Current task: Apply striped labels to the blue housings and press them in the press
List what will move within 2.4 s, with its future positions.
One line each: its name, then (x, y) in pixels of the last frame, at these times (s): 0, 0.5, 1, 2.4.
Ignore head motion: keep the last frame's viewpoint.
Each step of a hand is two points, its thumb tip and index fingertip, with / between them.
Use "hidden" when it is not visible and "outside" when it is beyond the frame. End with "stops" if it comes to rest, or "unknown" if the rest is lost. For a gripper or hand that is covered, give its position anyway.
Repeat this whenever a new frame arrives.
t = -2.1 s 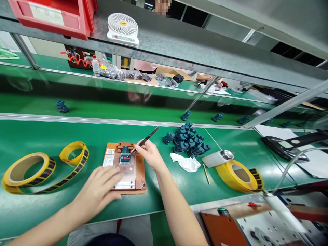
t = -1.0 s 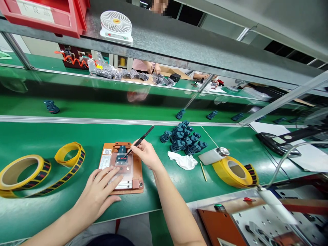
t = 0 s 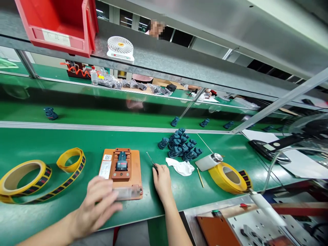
black tweezers: (153, 163) (158, 171) stops
clear hinged jig cover: (119, 193) (117, 214) (116, 215) (113, 223)
left hand: (113, 200)/(118, 191) (109, 216)/(118, 196) (110, 211)/(118, 196) (125, 149)/(129, 145)
right hand: (155, 166)/(153, 165) (127, 169)/(121, 165) (125, 163)/(122, 158) (133, 158)/(126, 165)

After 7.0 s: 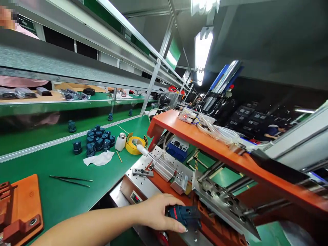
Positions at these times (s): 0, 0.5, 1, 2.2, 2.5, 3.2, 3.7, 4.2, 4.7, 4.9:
blue plastic housing: (184, 217) (183, 216) (183, 213) (181, 212) (181, 211) (181, 211) (180, 210) (181, 211) stops
left hand: (191, 239)/(189, 214) (191, 245)/(188, 214) (187, 233)/(187, 211) (185, 226)/(183, 205) (184, 223)/(182, 204) (186, 224)/(181, 202) (183, 222)/(179, 200) (184, 223)/(181, 202) (185, 223)/(181, 204) (185, 224)/(182, 206)

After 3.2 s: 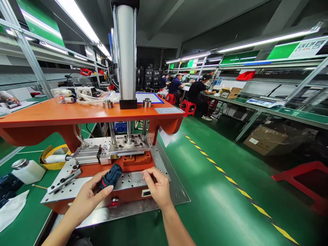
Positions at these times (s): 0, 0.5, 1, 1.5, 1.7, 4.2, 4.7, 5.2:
right hand: (146, 171)/(143, 177) (146, 172)/(144, 177) (145, 172)/(143, 177) (145, 171)/(143, 175) (143, 158)/(140, 153) unknown

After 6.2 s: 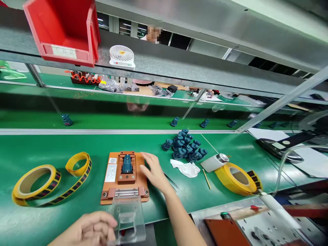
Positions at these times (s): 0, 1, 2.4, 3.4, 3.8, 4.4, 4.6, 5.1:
black tweezers: (171, 182) (173, 168) (143, 147) (145, 147) (144, 147) (157, 165) (166, 172) (166, 172)
clear hinged jig cover: (128, 219) (127, 178) (127, 178) (129, 180) (129, 181) (131, 212) (127, 217) (127, 216)
left hand: (101, 234)/(117, 223) (90, 159)/(89, 153) (94, 157)/(88, 153) (128, 198)/(131, 178) (133, 200)/(133, 171) (120, 218)/(130, 219) (121, 245)/(131, 240) (119, 214)/(129, 197)
right hand: (142, 165)/(142, 154) (171, 170)/(169, 165) (134, 152)/(137, 152) (135, 154)/(138, 154) (134, 153)/(136, 154) (163, 172)/(159, 166) (148, 174)/(142, 165) (133, 171)/(126, 167)

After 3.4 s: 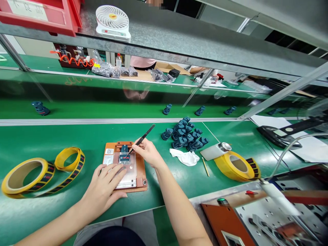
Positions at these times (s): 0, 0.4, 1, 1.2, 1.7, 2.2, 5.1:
black tweezers: (142, 138) (141, 138) (155, 155) (164, 161) stops
clear hinged jig cover: (126, 172) (125, 173) (127, 206) (124, 208) (123, 207) stops
blue plastic housing: (125, 154) (125, 154) (125, 154) (125, 154) (125, 154) (124, 154) (141, 159)
left hand: (125, 190)/(127, 170) (130, 191)/(129, 162) (116, 211)/(126, 213) (119, 234)/(129, 229) (116, 205)/(125, 190) (114, 160)/(115, 150) unknown
right hand: (131, 145)/(134, 145) (130, 145)/(133, 145) (161, 162)/(158, 156) (145, 165)/(140, 156) (130, 162)/(122, 158) (123, 161)/(128, 155) (131, 182)/(144, 158)

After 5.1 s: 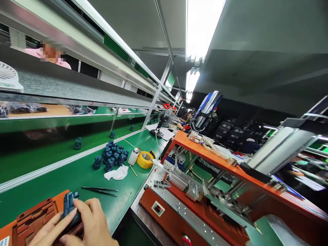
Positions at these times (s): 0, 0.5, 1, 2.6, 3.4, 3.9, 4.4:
blue plastic housing: (71, 207) (117, 208) (157, 208) (209, 229) stops
right hand: outside/(74, 202) (180, 233)/(174, 228) outside outside outside unknown

